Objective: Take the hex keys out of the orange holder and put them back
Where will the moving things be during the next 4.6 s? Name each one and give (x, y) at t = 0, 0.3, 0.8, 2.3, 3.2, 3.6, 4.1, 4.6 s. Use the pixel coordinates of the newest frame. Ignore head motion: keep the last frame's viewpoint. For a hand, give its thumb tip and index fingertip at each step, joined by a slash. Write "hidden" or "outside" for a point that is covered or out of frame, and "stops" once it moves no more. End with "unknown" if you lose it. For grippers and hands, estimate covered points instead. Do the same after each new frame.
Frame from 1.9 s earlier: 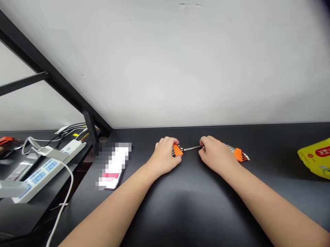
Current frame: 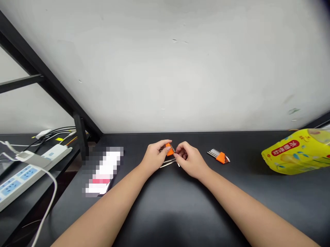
orange hex key holder: (169, 150) (171, 153) (161, 148) (169, 154) (172, 154) (161, 148) (157, 146) (135, 139)
medium silver hex key: (174, 151) (176, 151) (173, 159) hidden hidden (170, 159) hidden hidden
left hand: (169, 148)/(172, 142) (171, 150)/(176, 146) (160, 146)/(164, 145) (166, 151)/(169, 148) (170, 151)/(171, 150) (160, 147)/(161, 144) (154, 143)/(155, 140) (137, 136)/(135, 134)
right hand: (176, 156)/(177, 154) (179, 154)/(179, 153) (176, 161)/(174, 155) (175, 156)/(173, 153) (178, 153)/(175, 153) (182, 152)/(180, 153) (176, 159)/(174, 154) (177, 159)/(177, 156)

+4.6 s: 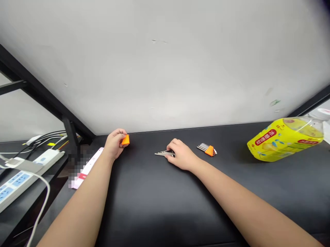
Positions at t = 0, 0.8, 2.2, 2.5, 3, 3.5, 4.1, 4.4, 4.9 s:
orange hex key holder: (125, 140) (151, 146) (162, 148) (164, 148) (166, 152) (161, 147) (163, 146) (167, 151) (161, 148)
left hand: (127, 137)/(125, 135) (151, 143)/(152, 141) (160, 143)/(160, 142) (164, 143)/(163, 142) (167, 148)/(166, 146) (160, 144)/(160, 142) (163, 141)/(162, 140) (167, 147)/(166, 143) (161, 146)/(159, 142)
right hand: (167, 156)/(168, 153) (170, 157)/(176, 154) (173, 157)/(168, 153) (171, 150)/(169, 146) (169, 148)/(166, 148) (177, 147)/(172, 147) (176, 145)/(172, 146) (167, 146)/(166, 147) (174, 143)/(170, 144)

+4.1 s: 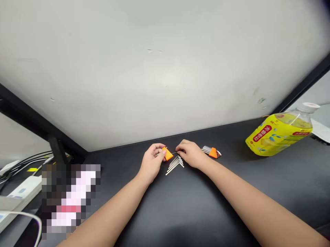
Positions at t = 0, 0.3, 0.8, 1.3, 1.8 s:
orange hex key holder: (168, 154) (172, 160) (166, 157) (165, 155) (160, 154)
left hand: (167, 150)/(165, 148) (172, 155)/(169, 151) (165, 154)/(162, 151) (162, 151)/(162, 149) (157, 152)/(160, 150)
right hand: (180, 151)/(175, 153) (172, 154)/(170, 155) (177, 150)/(174, 151) (184, 152)/(177, 154) (182, 155)/(178, 159)

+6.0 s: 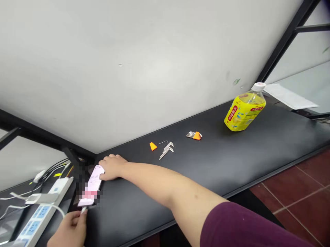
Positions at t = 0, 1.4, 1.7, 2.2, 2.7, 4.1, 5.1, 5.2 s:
largest silver hex key: (164, 154) (164, 154) (164, 154) (164, 154) (164, 154) (164, 154) (158, 145) (157, 145)
white charging cable: (84, 211) outside (86, 246) outside outside (84, 240) stops
left hand: (86, 211)/(82, 217) (81, 213)/(81, 211) (81, 212)/(81, 213) (82, 213)/(76, 219) (81, 219)/(80, 224) (156, 149)/(151, 141) (151, 148)/(150, 147) (150, 147)/(149, 147)
right hand: (99, 177)/(101, 168) (84, 179)/(96, 167) (84, 183)/(95, 168) (89, 184)/(96, 170) (92, 180)/(96, 171) (169, 152)/(169, 153) (164, 142)/(161, 145) (164, 142)/(161, 145)

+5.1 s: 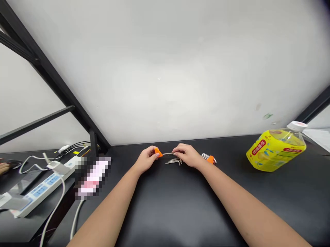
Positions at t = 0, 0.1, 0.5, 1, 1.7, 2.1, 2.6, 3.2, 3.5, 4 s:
orange hex key holder: (158, 152) (157, 153) (164, 156) (161, 156) (160, 155) (161, 155) (160, 156) (160, 159) (159, 158) (161, 156)
largest silver hex key: (169, 154) (168, 154) (167, 160) (164, 159) (163, 162) (163, 160) (164, 159) (162, 163) hidden hidden
large silver hex key: hidden (171, 162) (171, 162) (171, 162) (172, 161) (172, 162) (170, 157) (167, 161) (165, 160) (165, 158)
left hand: (161, 155)/(159, 153) (160, 154)/(159, 153) (166, 157)/(164, 157) (164, 157)/(162, 157) (164, 157)/(162, 157) (163, 156)/(161, 157) (163, 155)/(161, 156) (165, 161)/(164, 157) (164, 161)/(165, 156) (164, 158)/(162, 155)
right hand: (175, 154)/(171, 155) (175, 154)/(171, 155) (170, 159)/(167, 156) (182, 162)/(179, 162) (180, 159)/(176, 161) (181, 160)/(180, 161) (175, 158)/(174, 159) (171, 160)/(168, 164) (167, 163)/(162, 161) (173, 160)/(173, 162)

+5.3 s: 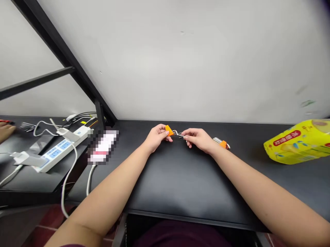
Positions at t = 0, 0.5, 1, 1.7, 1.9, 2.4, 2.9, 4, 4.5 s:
orange hex key holder: (169, 131) (171, 134) (171, 135) (171, 138) (173, 139) (175, 138) (170, 133) (173, 138) (173, 142)
largest silver hex key: hidden (175, 137) (177, 139) (176, 142) (177, 143) (176, 141) (175, 138) (177, 144) (177, 146)
left hand: (172, 131)/(168, 131) (173, 135)/(171, 134) (176, 137)/(172, 135) (177, 139)/(172, 137) (178, 141)/(173, 138) (180, 141)/(176, 139) (178, 137)/(173, 132) (178, 146)/(174, 139) (179, 147)/(175, 142)
right hand: (183, 138)/(182, 136) (189, 134)/(187, 133) (185, 137)/(183, 137) (184, 138)/(182, 138) (184, 136)/(183, 136) (177, 139)/(176, 138) (187, 136)/(185, 137) (184, 142)/(180, 144) (183, 142)/(181, 145)

